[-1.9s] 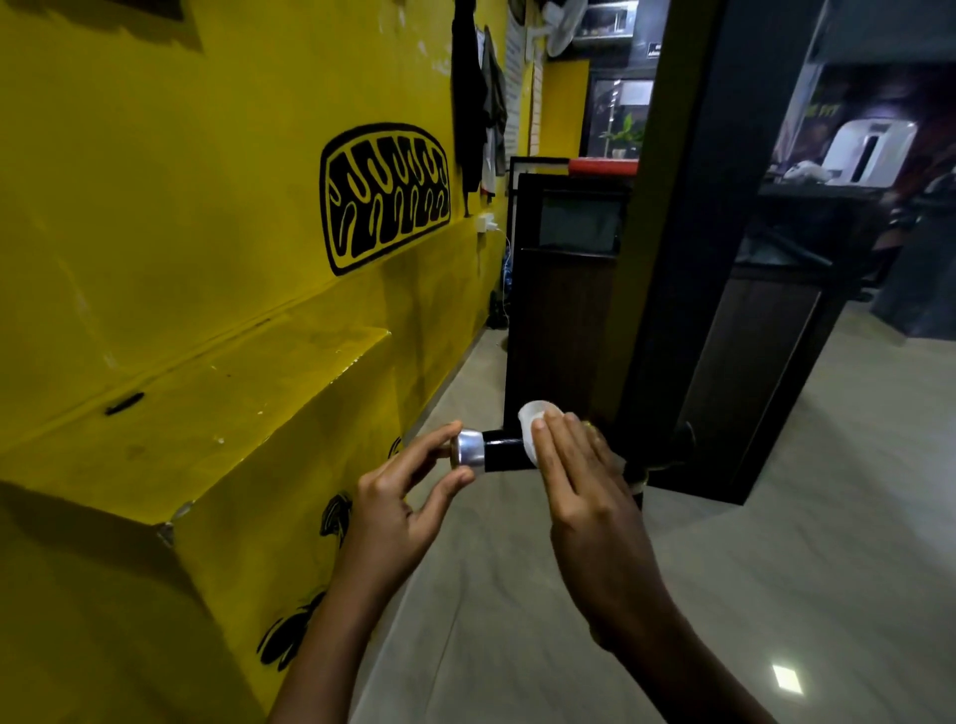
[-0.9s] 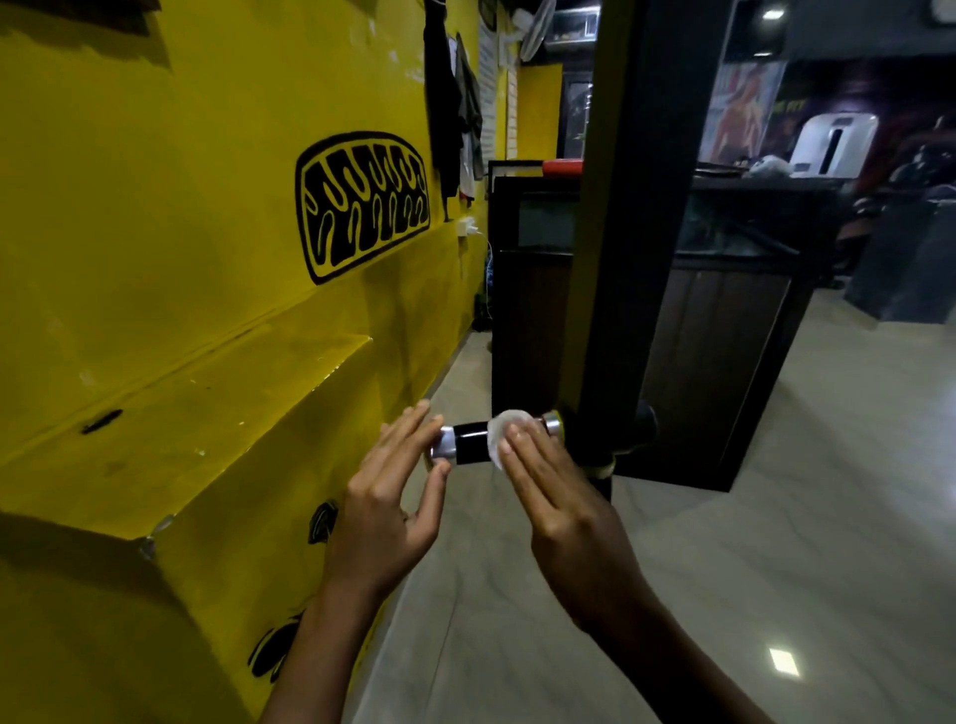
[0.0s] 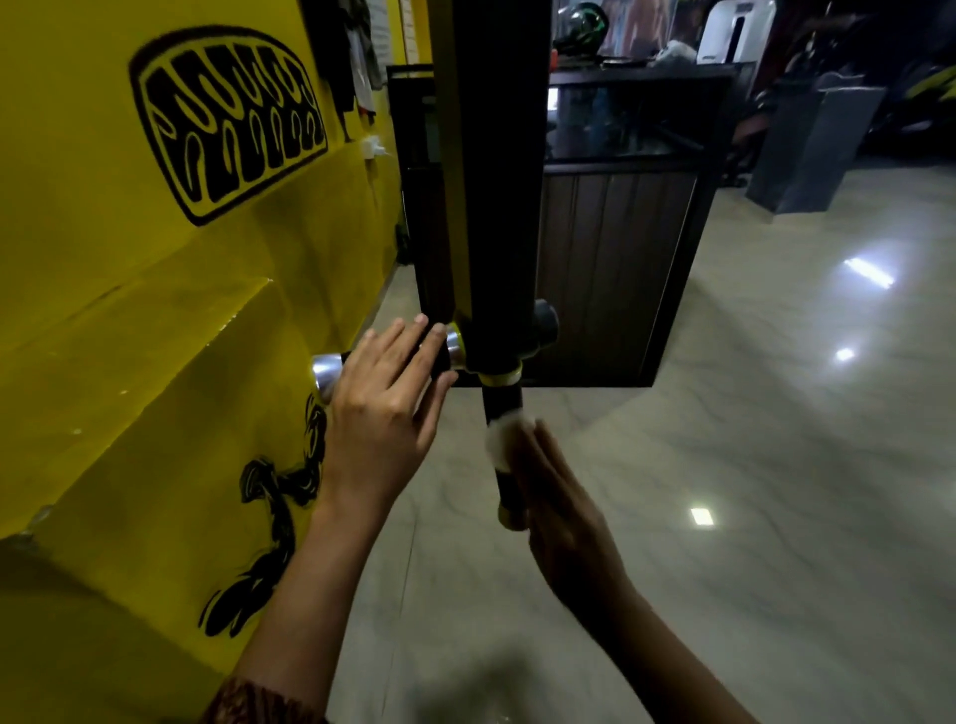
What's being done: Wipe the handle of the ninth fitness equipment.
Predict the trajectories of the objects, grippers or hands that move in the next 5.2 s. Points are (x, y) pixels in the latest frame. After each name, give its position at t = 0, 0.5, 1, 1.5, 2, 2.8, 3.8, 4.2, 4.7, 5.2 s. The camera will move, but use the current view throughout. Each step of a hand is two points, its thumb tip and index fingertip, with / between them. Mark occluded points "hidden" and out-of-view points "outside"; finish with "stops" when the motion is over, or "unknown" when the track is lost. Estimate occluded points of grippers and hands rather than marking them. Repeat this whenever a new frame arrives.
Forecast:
white wet wipe: (505, 440) (528, 444) (532, 477) (488, 521) (487, 525) (530, 432) (532, 501) (504, 451) (467, 385) (487, 390)
right hand: (512, 478)/(510, 416) (536, 497)/(534, 452) (529, 515)/(528, 466) (515, 544)/(493, 510) (511, 552)/(498, 529) (527, 443)/(532, 402) (533, 539)/(533, 487) (502, 469)/(472, 422) (495, 446)/(470, 405) (524, 561)/(494, 540)

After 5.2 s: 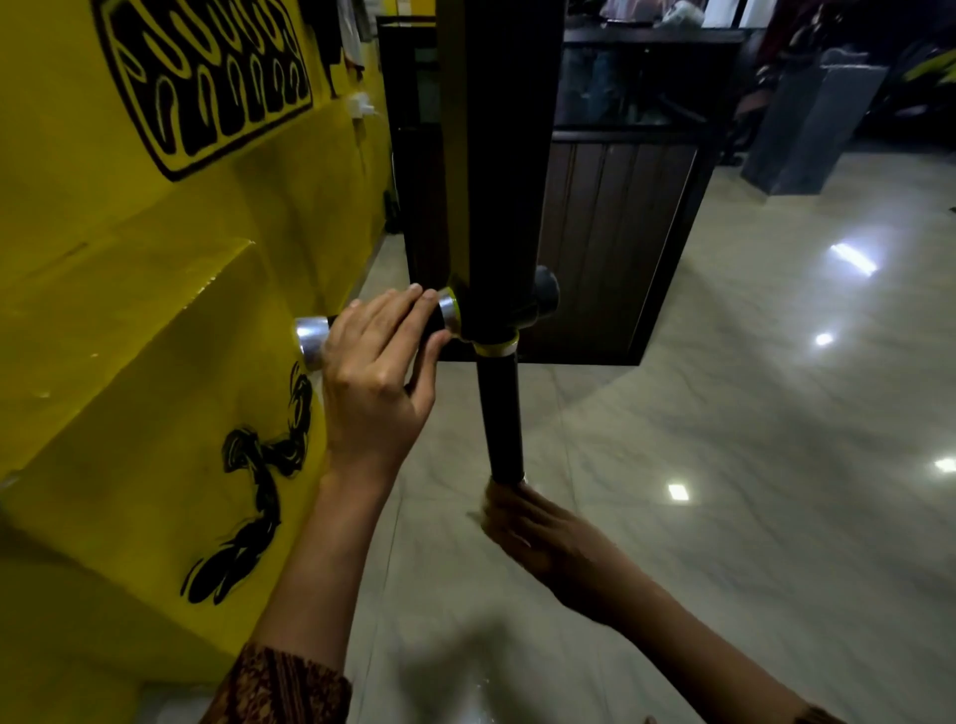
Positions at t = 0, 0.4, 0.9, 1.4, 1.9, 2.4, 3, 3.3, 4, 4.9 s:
white wet wipe: (482, 361) (502, 365) (547, 342) (533, 434) (526, 459) (516, 450) (504, 436) (497, 429) (532, 361) (405, 280)
left hand: (432, 325)/(420, 288) (434, 328)/(420, 289) (432, 325)/(419, 288) (432, 327)/(421, 289) (432, 327)/(418, 289) (430, 327)/(417, 288) (431, 328)/(417, 288) (432, 326)/(418, 287) (431, 325)/(419, 287) (337, 337)/(308, 292)
right hand: (514, 534)/(484, 513) (499, 428)/(506, 370) (535, 390)/(557, 347) (537, 439)/(544, 395) (528, 475)/(535, 434) (509, 458)/(513, 410) (517, 489)/(516, 448) (519, 471)/(502, 424) (488, 410)/(466, 377) (438, 322)/(422, 263)

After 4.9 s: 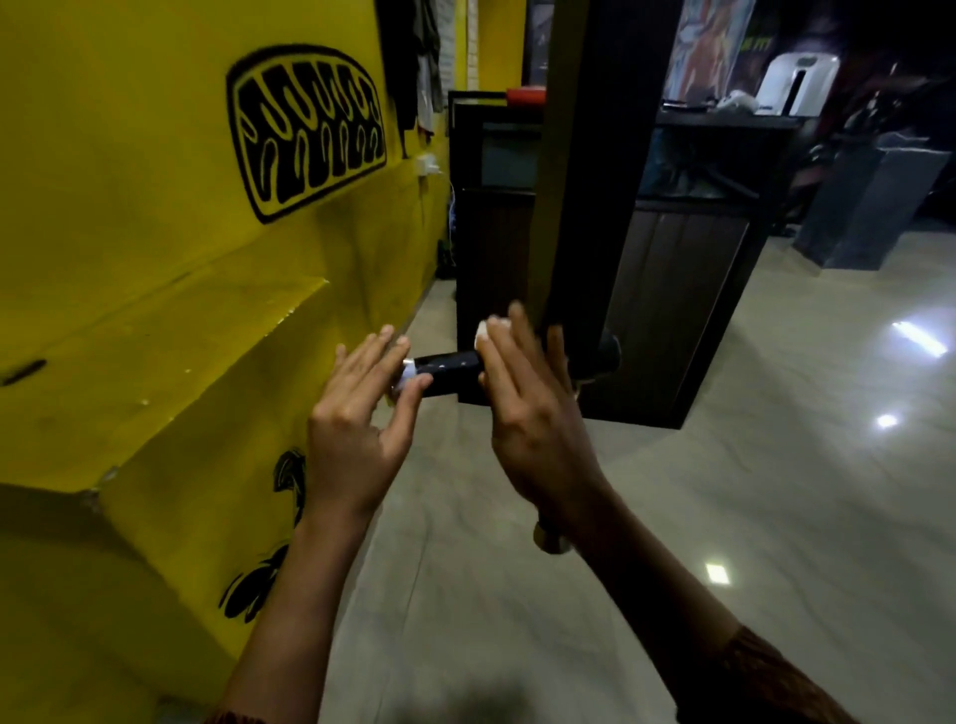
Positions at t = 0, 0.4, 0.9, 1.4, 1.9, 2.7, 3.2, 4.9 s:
white wet wipe: (485, 333) (464, 369) (464, 351) (411, 344) (381, 371) hidden hidden (394, 366)
left hand: (424, 377)/(402, 336) (420, 387)/(402, 343) (411, 397)/(385, 337) (399, 409)/(369, 349) (378, 404)/(362, 352) (413, 389)/(400, 346) (409, 391)/(397, 349) (404, 394)/(392, 342)
right hand: (510, 372)/(502, 319) (467, 427)/(435, 370) (446, 410)/(423, 355) (418, 407)/(398, 359) (417, 398)/(390, 336) (465, 420)/(443, 351) (512, 404)/(508, 343) (423, 395)/(399, 349)

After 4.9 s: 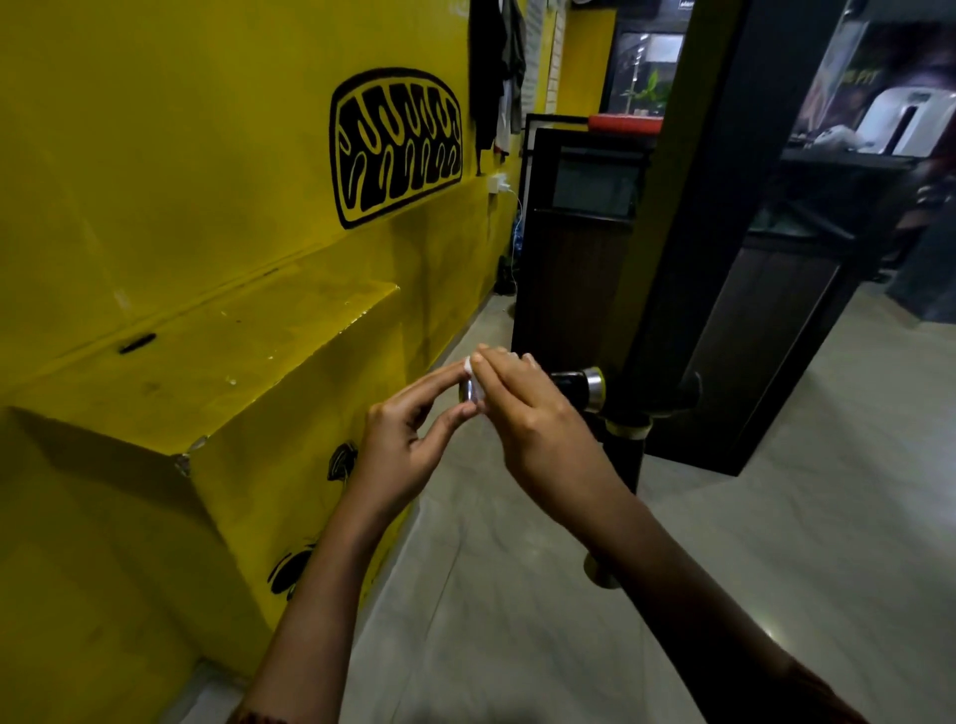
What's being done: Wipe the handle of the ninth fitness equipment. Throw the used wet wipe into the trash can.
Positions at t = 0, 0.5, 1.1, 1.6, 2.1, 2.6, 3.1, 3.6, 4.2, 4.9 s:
white wet wipe: (472, 376) (522, 356) hidden hidden (834, 467) outside hidden hidden hidden hidden
left hand: (482, 405)/(475, 354) (487, 406)/(478, 351) (483, 407)/(480, 359) (486, 408)/(481, 359) (814, 477)/(806, 431) outside unknown
right hand: (496, 408)/(479, 361) (537, 405)/(520, 359) (582, 433)/(577, 369) (565, 421)/(559, 359) (833, 501)/(829, 448) outside unknown

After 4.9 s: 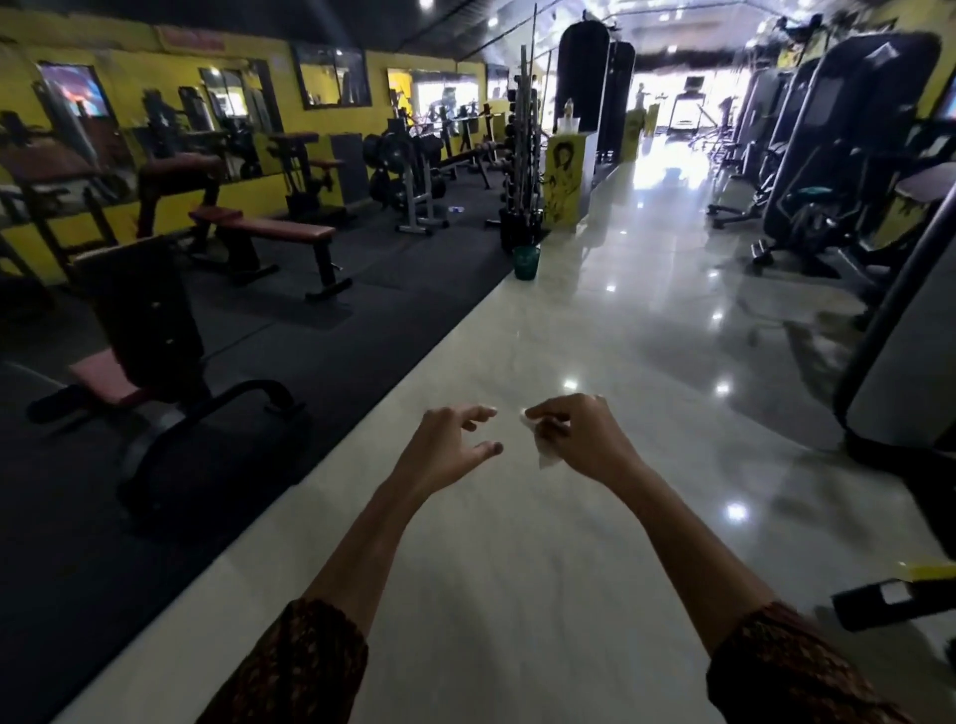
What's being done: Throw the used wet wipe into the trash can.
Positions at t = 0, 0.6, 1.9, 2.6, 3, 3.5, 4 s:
white wet wipe: (541, 439) (533, 278) (551, 197) (551, 176) (549, 176) (541, 177) (527, 190)
left hand: (503, 445)/(495, 408) (517, 274)/(514, 260) (545, 190)/(543, 185) (544, 174)/(542, 170) (543, 175)/(542, 172) (534, 174)/(532, 172) (523, 186)/(522, 186)
right hand: (546, 426)/(528, 411) (540, 273)/(529, 266) (554, 191)/(549, 189) (551, 173)/(548, 172) (550, 174)/(547, 173) (542, 174)/(538, 174) (528, 190)/(528, 191)

